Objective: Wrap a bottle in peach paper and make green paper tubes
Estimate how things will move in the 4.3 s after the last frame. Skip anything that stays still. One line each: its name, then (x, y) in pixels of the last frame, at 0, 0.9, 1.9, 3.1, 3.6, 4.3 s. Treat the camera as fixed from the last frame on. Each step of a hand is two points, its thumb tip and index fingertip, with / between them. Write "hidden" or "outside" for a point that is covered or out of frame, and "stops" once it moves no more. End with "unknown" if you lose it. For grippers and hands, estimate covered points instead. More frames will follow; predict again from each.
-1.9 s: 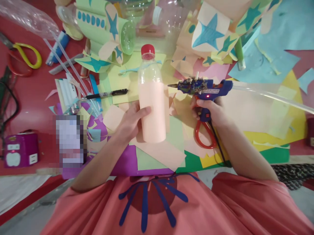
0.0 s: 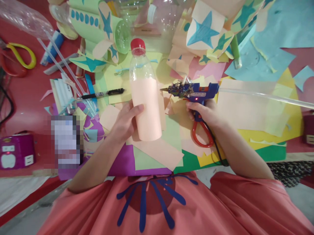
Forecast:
red-capped bottle wrapped in peach paper: (145, 95) (137, 91) (121, 81) (122, 82) (128, 85) (132, 87)
blue hot glue gun: (196, 94) (191, 101) (188, 108) (188, 108) (190, 105) (189, 106)
left hand: (144, 104)/(146, 103) (137, 98)/(138, 98) (119, 89)/(122, 89) (121, 90)/(125, 90) (128, 93)/(134, 94) (130, 95)/(136, 95)
right hand: (182, 103)/(190, 110) (178, 111)/(185, 114) (177, 118)/(180, 118) (178, 118)/(179, 117) (178, 116)/(183, 118) (179, 116)/(181, 118)

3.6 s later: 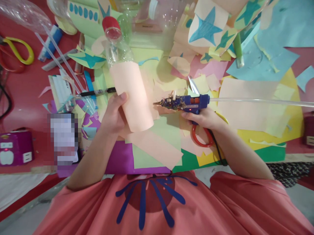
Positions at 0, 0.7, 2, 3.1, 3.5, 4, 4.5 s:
red-capped bottle wrapped in peach paper: (128, 83) (132, 84) (140, 92) (142, 92) (145, 94) (138, 88) (150, 98)
blue hot glue gun: (190, 104) (190, 104) (265, 102) (261, 103) stops
left hand: (127, 90)/(134, 92) (130, 93)/(135, 93) (136, 99)/(141, 100) (139, 101)/(147, 101) (144, 102)/(150, 101) (134, 95)/(145, 98) (147, 105)/(155, 105)
right hand: (178, 115)/(183, 117) (179, 115)/(181, 117) (259, 100)/(256, 109) (163, 113)/(157, 98) (162, 116)/(154, 96) (166, 115)/(154, 112) (169, 110)/(157, 92)

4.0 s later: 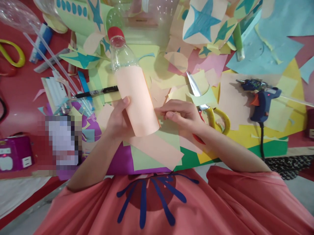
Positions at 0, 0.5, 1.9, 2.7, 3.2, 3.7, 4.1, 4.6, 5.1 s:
red-capped bottle wrapped in peach paper: (133, 87) (146, 97) (128, 91) (130, 91) (147, 102) (146, 102) (122, 85) (123, 86) (135, 87)
left hand: (129, 95)/(142, 98) (144, 105)/(153, 104) (138, 107)/(134, 93) (139, 107)/(136, 91) (150, 116)/(151, 103) (147, 113)/(150, 101) (129, 97)/(125, 84) (130, 96)/(127, 85) unknown
right hand: (164, 114)/(152, 112) (167, 109)/(154, 90) (174, 116)/(162, 86) (168, 113)/(159, 94) (175, 106)/(154, 98) (173, 108)/(152, 97) (164, 112)/(155, 95) (166, 107)/(165, 97) (161, 126)/(158, 90)

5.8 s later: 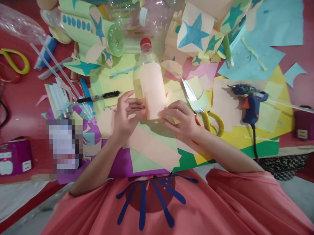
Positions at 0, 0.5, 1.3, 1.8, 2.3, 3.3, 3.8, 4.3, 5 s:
red-capped bottle wrapped in peach paper: (152, 82) (149, 74) (121, 74) stops
peach paper strip: (149, 146) (149, 146) (143, 123) (151, 139) (156, 121) (143, 109) (153, 115) (152, 106) (157, 106)
left hand: (146, 111)/(136, 93) (110, 118)/(101, 104) (128, 114)/(112, 98) (142, 132)/(135, 128) (130, 106)/(128, 98) (128, 104)/(114, 91) (150, 117)/(147, 106) (144, 109)/(127, 89) (142, 105)/(137, 109)
right hand: (161, 119)/(156, 112) (164, 109)/(155, 99) (158, 126)/(147, 124) (163, 109)/(156, 100) (167, 109)/(155, 97) (164, 115)/(169, 119) (163, 115)/(167, 115) unknown

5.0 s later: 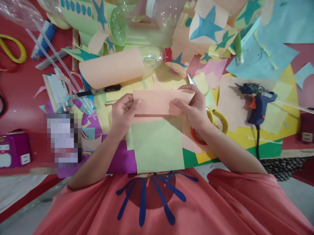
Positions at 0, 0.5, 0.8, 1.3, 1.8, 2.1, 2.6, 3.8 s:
peach paper strip: (161, 102) (161, 102) (161, 102) (161, 102) (154, 96) (152, 93) (149, 93) (149, 102)
left hand: (145, 100)/(140, 105) (144, 101)/(140, 103) (141, 101)/(139, 103) (140, 100)/(139, 101) (131, 94)/(129, 95) (129, 93)/(127, 92) (126, 91)/(120, 85) (127, 96)/(124, 95)
right hand: (171, 100)/(177, 93) (171, 100)/(178, 93) (171, 100)/(178, 93) (171, 99)/(179, 93) (176, 95)/(183, 85) (179, 93)/(185, 86) (176, 97)/(175, 94) (177, 131)/(183, 107)

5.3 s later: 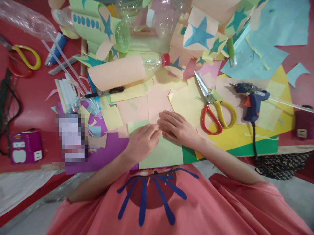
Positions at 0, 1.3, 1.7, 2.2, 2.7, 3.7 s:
black pen: (104, 93) (99, 93) (167, 70) (195, 100) (188, 101) (182, 104)
left hand: (157, 133)/(160, 131) (161, 149)/(163, 136) (164, 145)/(165, 133) (163, 129)/(168, 127) (162, 130)/(170, 126) (157, 123)/(162, 117)
right hand: (162, 132)/(157, 124) (96, 92)/(100, 96) (166, 83)/(155, 68) (186, 91)/(178, 95) (179, 96)/(175, 89) (173, 98)/(165, 94)

